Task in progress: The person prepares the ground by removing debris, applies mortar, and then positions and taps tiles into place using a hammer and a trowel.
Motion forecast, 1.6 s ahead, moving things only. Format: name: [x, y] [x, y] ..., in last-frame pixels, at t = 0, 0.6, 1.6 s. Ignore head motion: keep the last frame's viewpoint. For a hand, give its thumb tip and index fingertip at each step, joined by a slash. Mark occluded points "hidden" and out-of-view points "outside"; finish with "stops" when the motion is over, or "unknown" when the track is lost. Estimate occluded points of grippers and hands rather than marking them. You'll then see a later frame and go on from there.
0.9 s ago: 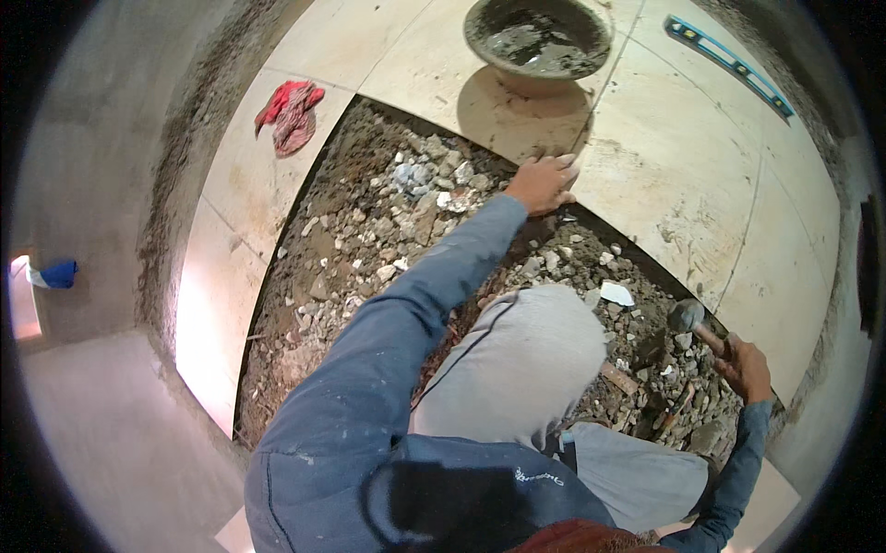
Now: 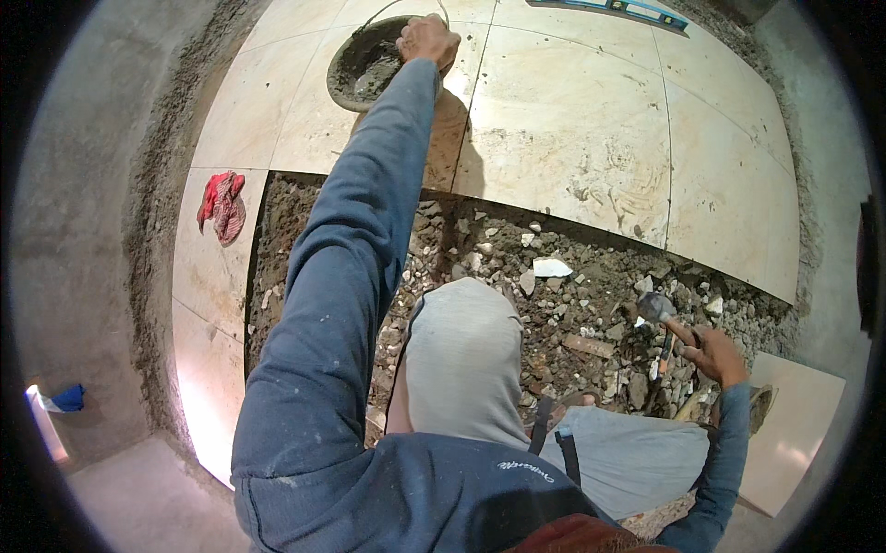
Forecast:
mortar bucket with wire handle: [377, 66] [340, 183] [322, 264]
rubber mallet with wooden handle: [669, 319] [553, 327] [553, 327]
trowel with yellowish handle: [695, 402] [703, 384] [712, 389]
left hand: [449, 35]/[436, 32] [247, 136]/[260, 151] [263, 321]/[252, 326]
right hand: [683, 354]/[698, 341] [689, 385]/[686, 390] [703, 386]/[704, 390]

